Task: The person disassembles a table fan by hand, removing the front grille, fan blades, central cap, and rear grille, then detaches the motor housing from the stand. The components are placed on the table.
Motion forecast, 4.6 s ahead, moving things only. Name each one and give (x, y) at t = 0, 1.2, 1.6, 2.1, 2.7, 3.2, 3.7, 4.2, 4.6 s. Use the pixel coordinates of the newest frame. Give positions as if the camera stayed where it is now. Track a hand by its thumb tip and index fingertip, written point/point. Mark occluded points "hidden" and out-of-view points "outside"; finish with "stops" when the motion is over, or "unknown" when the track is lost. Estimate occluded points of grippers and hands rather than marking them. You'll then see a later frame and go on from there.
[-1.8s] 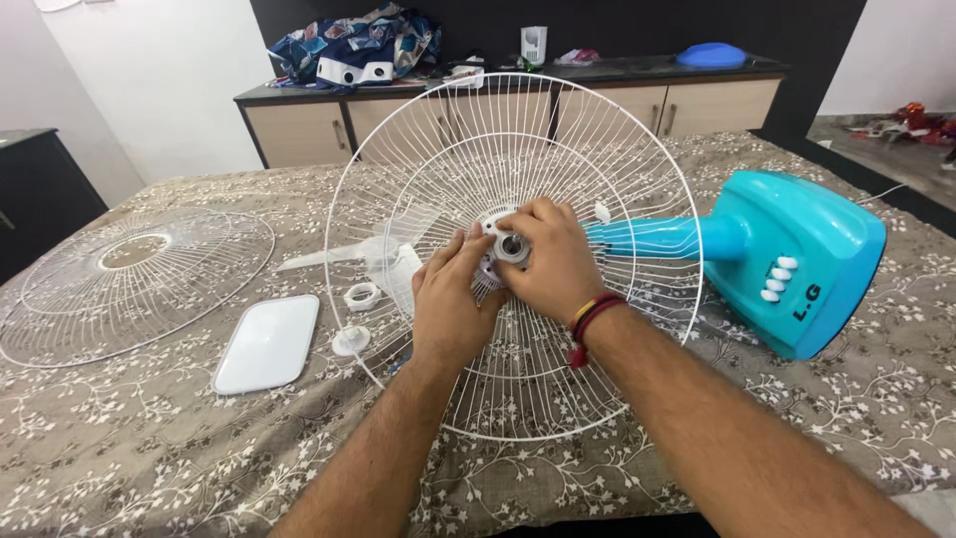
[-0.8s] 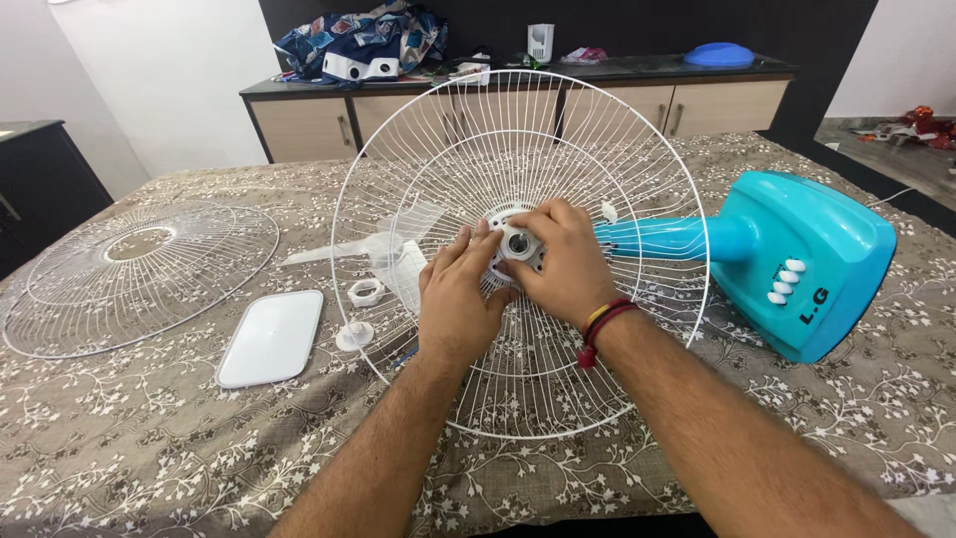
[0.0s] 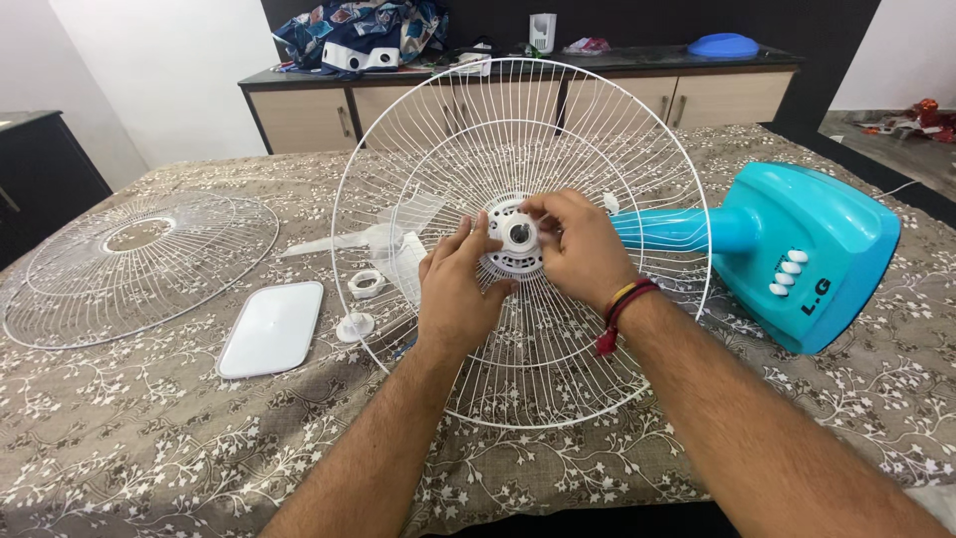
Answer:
left hand: (515, 287)/(483, 216) (516, 289)/(493, 238) (514, 286)/(484, 219) (514, 288)/(489, 219) (516, 285)/(499, 235) (520, 290)/(498, 222) (517, 295)/(501, 230) stops
right hand: (545, 244)/(523, 210) (537, 249)/(515, 210) (512, 254)/(510, 212) (524, 257)/(506, 222) (513, 265)/(518, 213) (527, 255)/(515, 217) (524, 259)/(533, 202) (540, 253)/(520, 218) (542, 253)/(522, 214)

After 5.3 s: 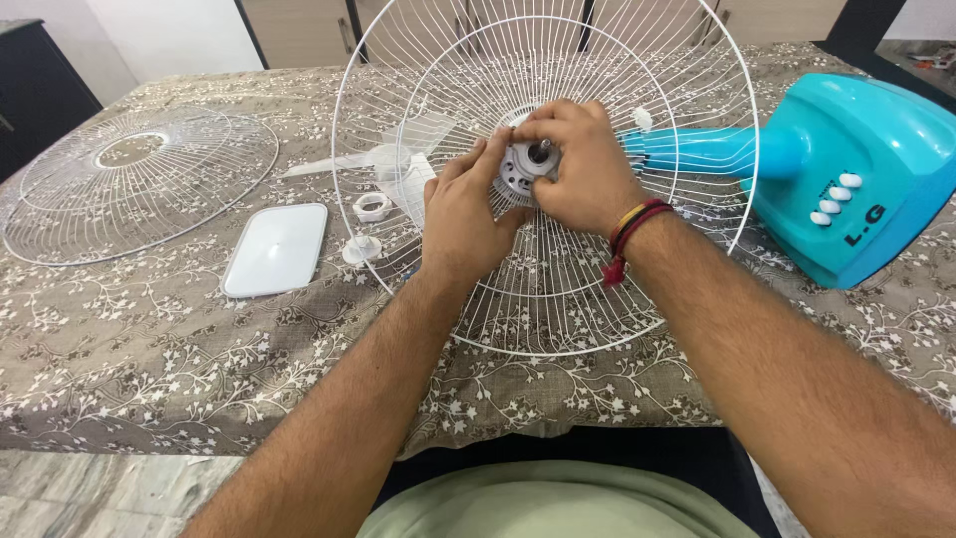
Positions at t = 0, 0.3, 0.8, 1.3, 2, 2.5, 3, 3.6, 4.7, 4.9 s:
right hand: (546, 182)/(522, 143) (540, 184)/(527, 141) (525, 176)/(538, 131) (523, 178)/(532, 142) (519, 166)/(550, 144) (516, 181)/(518, 169) (522, 181)/(523, 149) (541, 192)/(516, 179) (521, 168)/(544, 137) (518, 170)/(528, 143)

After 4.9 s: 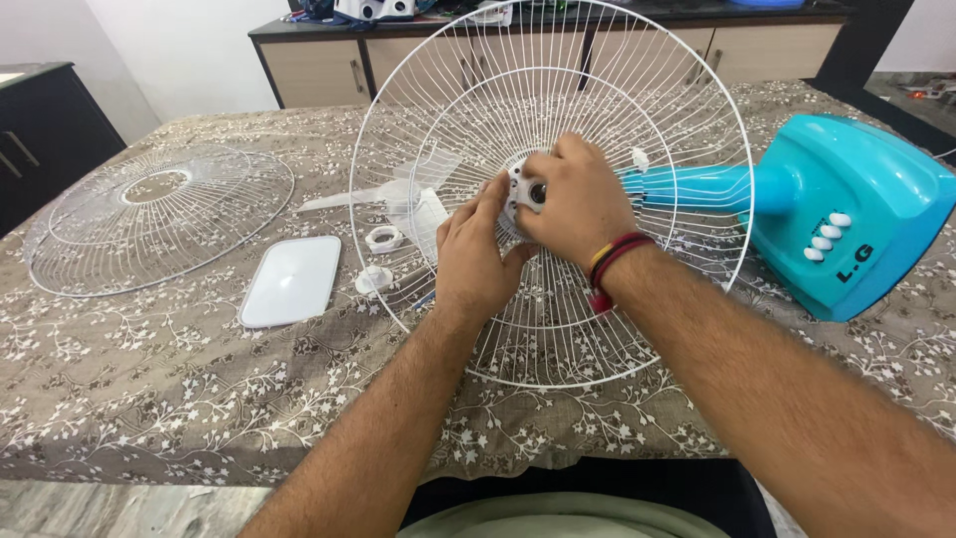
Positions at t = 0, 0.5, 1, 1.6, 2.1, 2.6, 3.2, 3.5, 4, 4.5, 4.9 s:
white wire rear grille with perforated hub: (544, 193) (542, 195) (539, 203) (536, 218) (535, 216) stops
white plastic grille lock nut: (538, 193) (537, 194) (533, 210) (536, 226) (531, 224) (529, 228) (532, 224) (530, 224) (517, 234) (351, 212) (266, 277)
left hand: (532, 252)/(497, 177) (529, 251)/(497, 178) (529, 255)/(497, 183) (526, 261)/(494, 196) (533, 250)/(529, 209) (544, 249)/(525, 199) (553, 249)/(530, 188) (551, 249)/(531, 194) (529, 257)/(523, 207) (369, 236)/(347, 192) (280, 292)/(257, 268)
right hand: (520, 207)/(529, 181) (523, 213)/(518, 171) (545, 223)/(512, 210) (517, 248)/(514, 201) (590, 213)/(597, 150) (727, 215)/(734, 182) (700, 173)/(648, 191) (767, 162)/(651, 196) (727, 192)/(652, 202) (734, 194)/(658, 199) (726, 196)/(656, 200)

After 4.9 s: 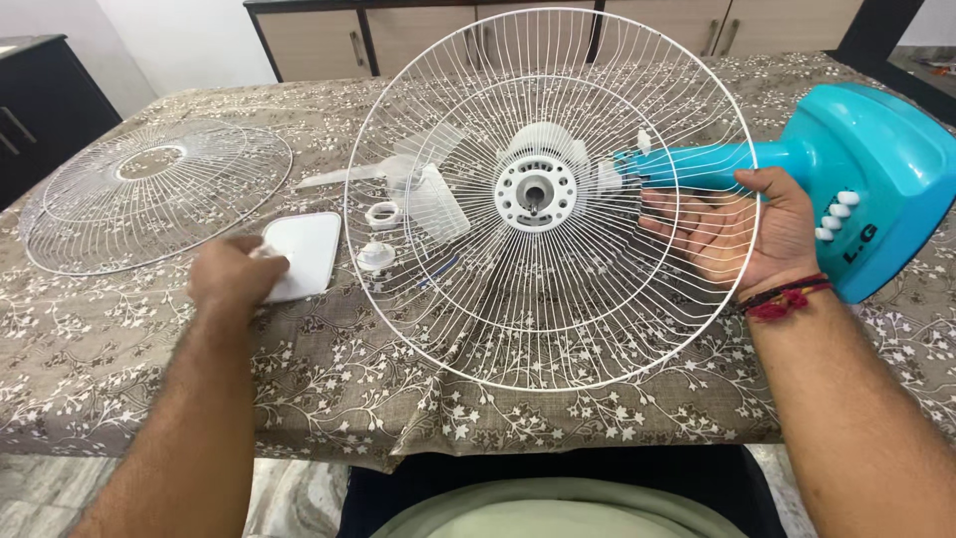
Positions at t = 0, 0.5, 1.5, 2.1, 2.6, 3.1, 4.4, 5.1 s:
white wire rear grille with perforated hub: (535, 193) (534, 199) (525, 204) (402, 157) (225, 138) (229, 166) stops
turquoise fan stand with white motor: (759, 164) (756, 168) (754, 167) (737, 172) (740, 167) (739, 170) (748, 168) (755, 179)
left hand: (283, 269)/(260, 246) (320, 216)/(312, 209) (358, 233)/(369, 211) (244, 230)/(253, 222) (168, 231)/(171, 235) (208, 222)/(210, 240) (497, 261)/(502, 248) (452, 212)/(457, 218)
right hand: (742, 169)/(667, 175) (730, 173)/(670, 172) (726, 133)/(661, 161) (737, 148)/(658, 182) (735, 150)/(658, 180) (732, 157)/(649, 192) (665, 185)/(650, 116) (635, 205)/(646, 175)

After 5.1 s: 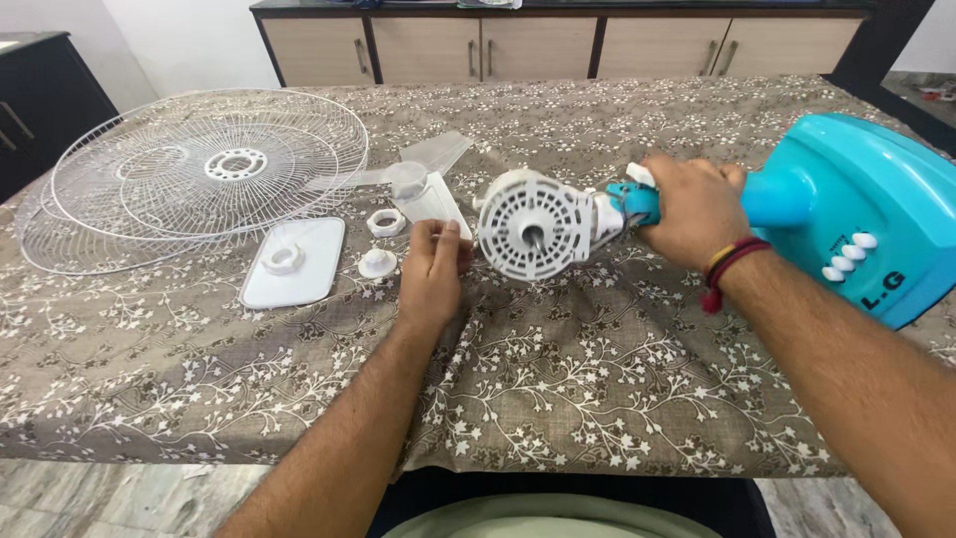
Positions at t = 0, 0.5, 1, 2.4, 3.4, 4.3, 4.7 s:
small blue screwdriver: (439, 285) (439, 285) (439, 285) (439, 285) (439, 234) (557, 246) (544, 268)
left hand: (454, 221)/(459, 227) (492, 250)/(485, 225) (494, 249)/(483, 226) (309, 268)/(282, 258) (435, 251)/(432, 245) (492, 251)/(484, 215) (512, 266)/(506, 209)
right hand: (637, 220)/(649, 190) (636, 240)/(630, 194) (631, 243)/(628, 179) (552, 259)/(588, 235) (578, 255)/(594, 238) (572, 266)/(566, 247) (557, 285)/(544, 277)

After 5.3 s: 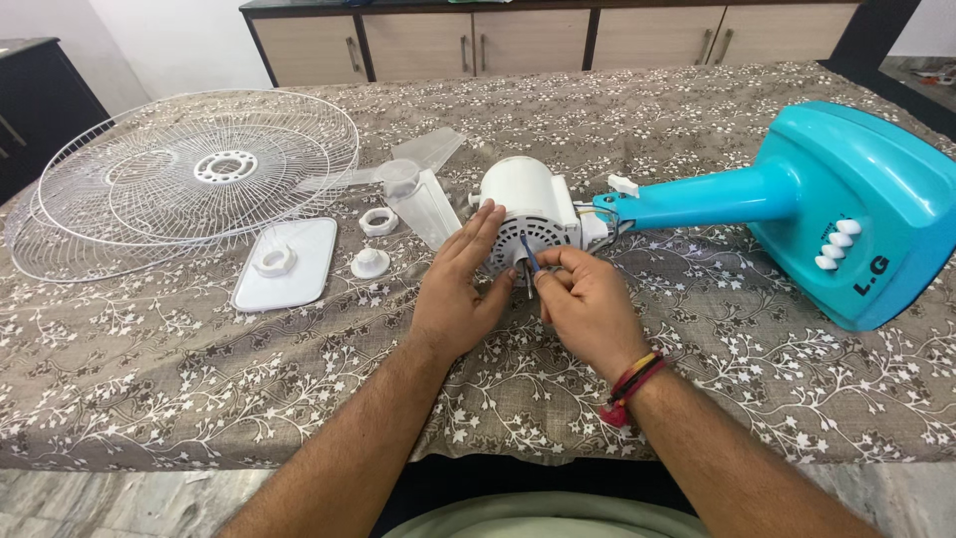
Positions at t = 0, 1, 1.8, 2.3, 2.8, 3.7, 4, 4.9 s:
left hand: (511, 272)/(499, 206) (499, 280)/(498, 207) (515, 260)/(508, 261) (516, 248)/(522, 263) (527, 243)/(517, 258) (526, 247)/(523, 269) (535, 251)/(522, 269) (537, 260)/(526, 285)
right hand: (538, 275)/(528, 271) (544, 263)/(547, 265) (531, 266)/(538, 270) (529, 260)/(536, 267) (530, 259)/(535, 267) (533, 290)/(541, 313) stops

